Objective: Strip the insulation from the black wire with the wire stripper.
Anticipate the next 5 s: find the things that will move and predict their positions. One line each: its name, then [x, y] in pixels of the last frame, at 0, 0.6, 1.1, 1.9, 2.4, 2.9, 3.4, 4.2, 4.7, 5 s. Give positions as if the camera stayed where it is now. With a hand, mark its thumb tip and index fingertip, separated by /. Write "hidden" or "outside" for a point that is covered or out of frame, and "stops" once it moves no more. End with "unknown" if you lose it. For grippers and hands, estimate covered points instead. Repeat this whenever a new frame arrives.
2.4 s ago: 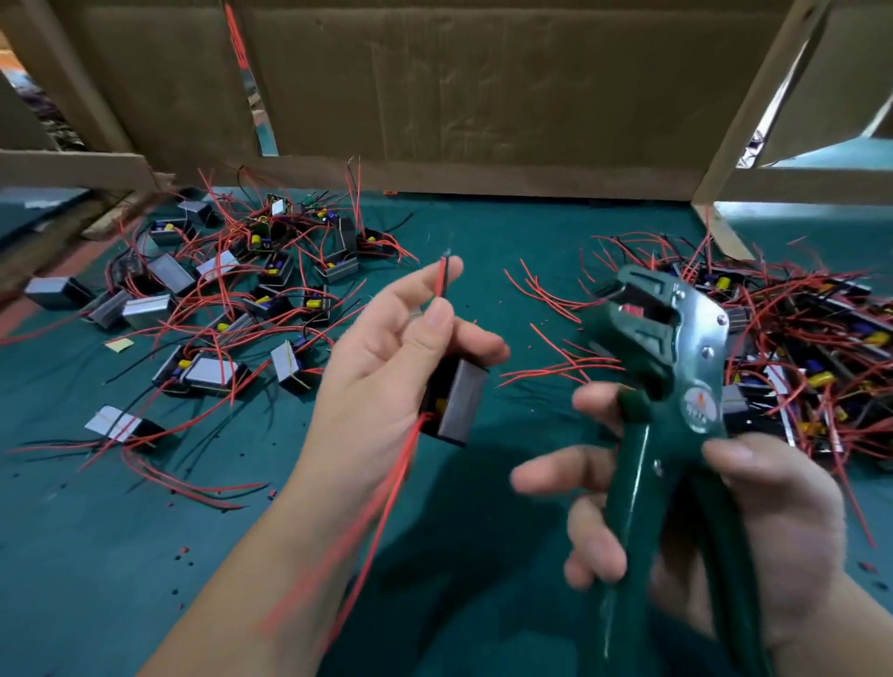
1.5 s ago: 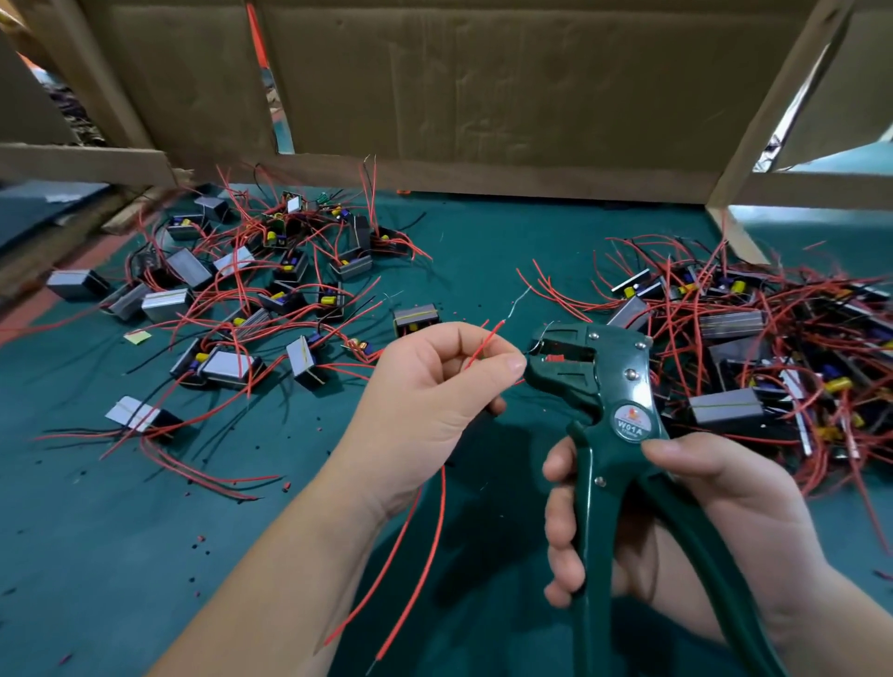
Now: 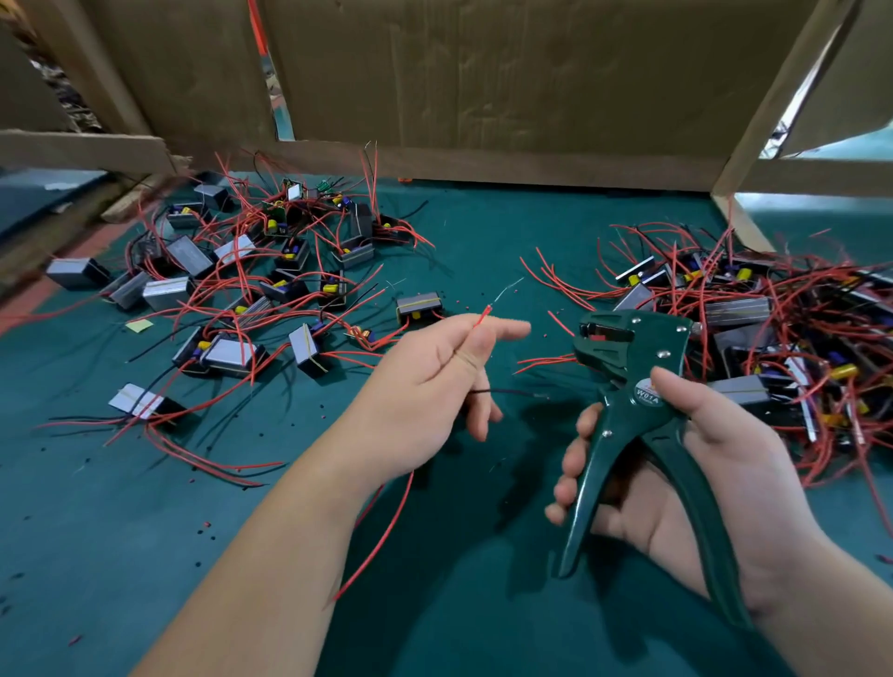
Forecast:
green wire stripper: [642, 412] [613, 438] [629, 439] [654, 412] [716, 381] [714, 405] [677, 405] [656, 407] [638, 411] [643, 415]
small black module with red and black wires: [420, 309] [420, 309] [420, 309] [420, 309] [420, 309] [446, 258] [572, 404] [478, 388] [462, 394] [466, 396]
left hand: [489, 323]/[534, 333] [513, 360]/[509, 381] [517, 354]/[517, 372] [476, 333]/[483, 294] [402, 351]/[403, 332] [425, 297]/[447, 283] [527, 363]/[508, 411] [498, 312]/[507, 338] [506, 335]/[521, 327] unknown
right hand: [646, 373]/[576, 439] [634, 435]/[553, 503] [617, 367]/[587, 485] [638, 456]/[555, 375] [649, 413]/[640, 394] [632, 423]/[624, 384] [593, 428]/[623, 389] [676, 450]/[547, 408] [657, 450]/[540, 422] unknown

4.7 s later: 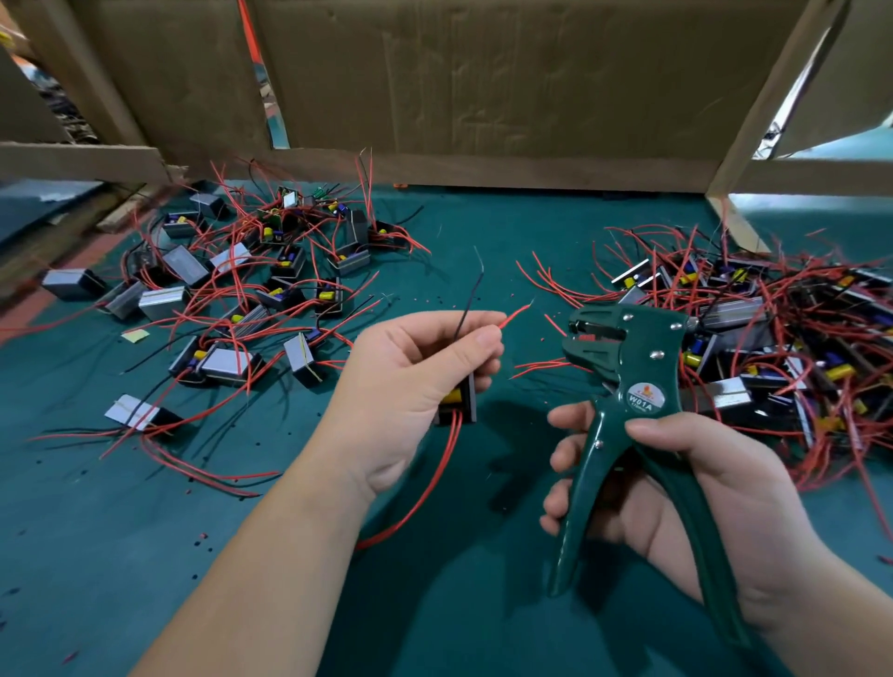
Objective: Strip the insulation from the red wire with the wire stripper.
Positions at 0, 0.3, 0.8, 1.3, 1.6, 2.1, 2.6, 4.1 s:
green wire stripper: [635, 416] [639, 419] [647, 425] [655, 430] [656, 411] [631, 426] [622, 433] [618, 447]
small black module with red and black wires: [458, 401] [462, 403] [469, 407] [476, 410] [472, 404] [468, 427] [447, 449] hidden

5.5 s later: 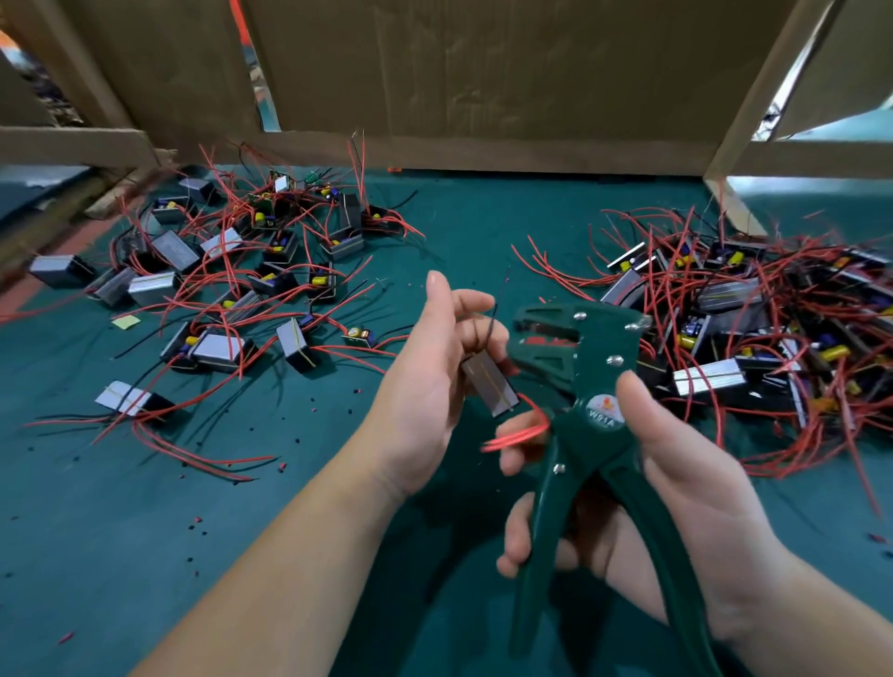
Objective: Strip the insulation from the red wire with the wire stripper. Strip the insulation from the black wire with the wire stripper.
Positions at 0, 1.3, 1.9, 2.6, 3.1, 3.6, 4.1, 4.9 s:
green wire stripper: [593, 426] [674, 377] [656, 393] [659, 383] [613, 420] [635, 408] [630, 391] [651, 387]
small black module with red and black wires: [297, 343] [355, 300] [487, 447] hidden hidden hidden [448, 437] [451, 442]
left hand: [440, 274]/[503, 306] [355, 275]/[343, 254] [536, 397]/[539, 428] [513, 333]/[512, 337] [503, 337]/[519, 327] [498, 337]/[512, 327] [508, 338]/[532, 408] [528, 392]/[522, 397]
right hand: [628, 389]/[494, 445] [716, 324]/[572, 332] [648, 360]/[554, 357] [697, 377]/[555, 373] [647, 421]/[543, 471] [695, 377]/[611, 453] [653, 380]/[554, 412] [628, 363]/[526, 366]

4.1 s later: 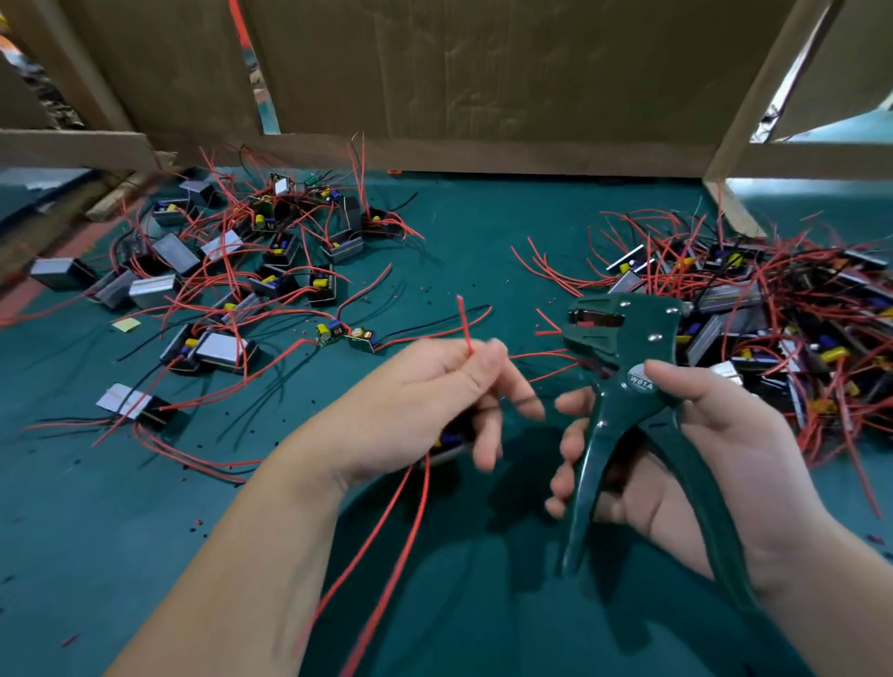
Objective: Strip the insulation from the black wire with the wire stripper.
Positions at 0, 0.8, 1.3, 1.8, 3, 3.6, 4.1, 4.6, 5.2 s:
green wire stripper: [632, 394] [653, 389] [604, 425] [610, 425] [633, 414] hidden hidden [726, 362] [677, 383]
small black module with red and black wires: [322, 286] [322, 286] [322, 286] [322, 286] [322, 286] [323, 287] [324, 287] [383, 215] [563, 335]
left hand: [510, 341]/[534, 410] [530, 394]/[524, 399] [506, 349]/[527, 346] [505, 345]/[521, 340] [501, 338]/[519, 360] [292, 250]/[330, 252] [313, 336]/[328, 279] [360, 314]/[379, 246] [496, 328]/[497, 387]
right hand: [655, 382]/[556, 414] [630, 366]/[528, 368] [629, 455]/[541, 458] [621, 430]/[550, 465] [660, 402]/[544, 430] unknown

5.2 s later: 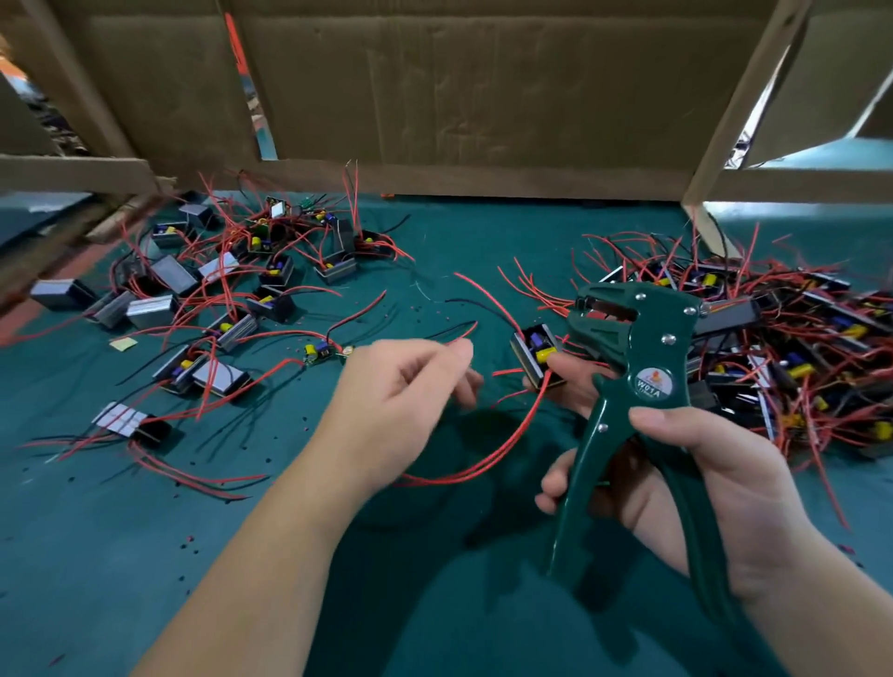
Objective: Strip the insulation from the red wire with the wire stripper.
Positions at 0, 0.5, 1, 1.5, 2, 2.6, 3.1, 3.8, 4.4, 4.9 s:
green wire stripper: [642, 399] [583, 452] [600, 431] [592, 432] [572, 458] [595, 443] [598, 449] [586, 430] [581, 447] [589, 448]
small black module with red and black wires: [537, 355] [489, 396] [504, 372] [496, 372] [477, 397] [408, 442] [411, 436] [416, 427] [426, 432] [430, 434]
left hand: [477, 347]/[479, 403] [463, 338]/[486, 320] [437, 323]/[440, 323] [425, 309]/[426, 315] [435, 311]/[444, 316] [495, 372]/[486, 385] [503, 378]/[488, 381] [471, 350]/[475, 354] [487, 369]/[496, 356] [486, 366]/[491, 355]
right hand: [638, 434]/[537, 363] [568, 503]/[488, 419] [598, 486]/[504, 396] [580, 486]/[494, 400] [566, 511]/[479, 428] [587, 442]/[506, 475] [591, 433]/[544, 502] [596, 438]/[504, 464] [590, 458]/[516, 490] [590, 450]/[529, 500]

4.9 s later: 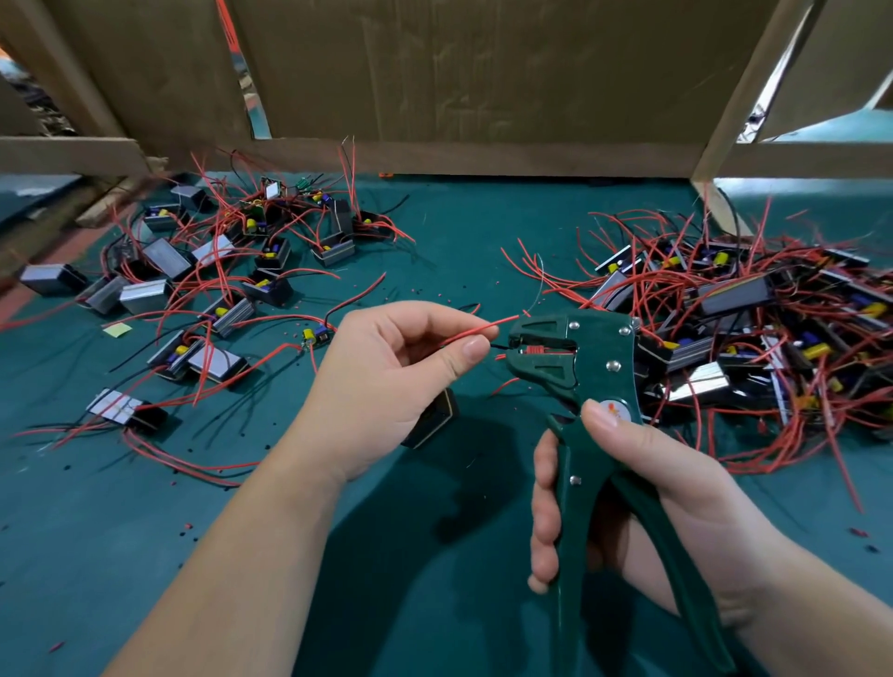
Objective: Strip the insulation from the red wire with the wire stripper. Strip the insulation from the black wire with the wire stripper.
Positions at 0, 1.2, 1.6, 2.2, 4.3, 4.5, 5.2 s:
green wire stripper: [600, 430] [580, 424] [592, 414] [586, 411] hidden hidden hidden
small black module with red and black wires: [433, 417] [497, 388] [504, 390] [447, 417] hidden hidden [622, 402]
left hand: [490, 348]/[495, 335] [456, 309]/[461, 266] [527, 426]/[521, 368] [439, 421]/[473, 386] unknown
right hand: [603, 432]/[536, 485] [571, 457]/[474, 410] [589, 449]/[482, 395] [611, 436]/[489, 388] unknown

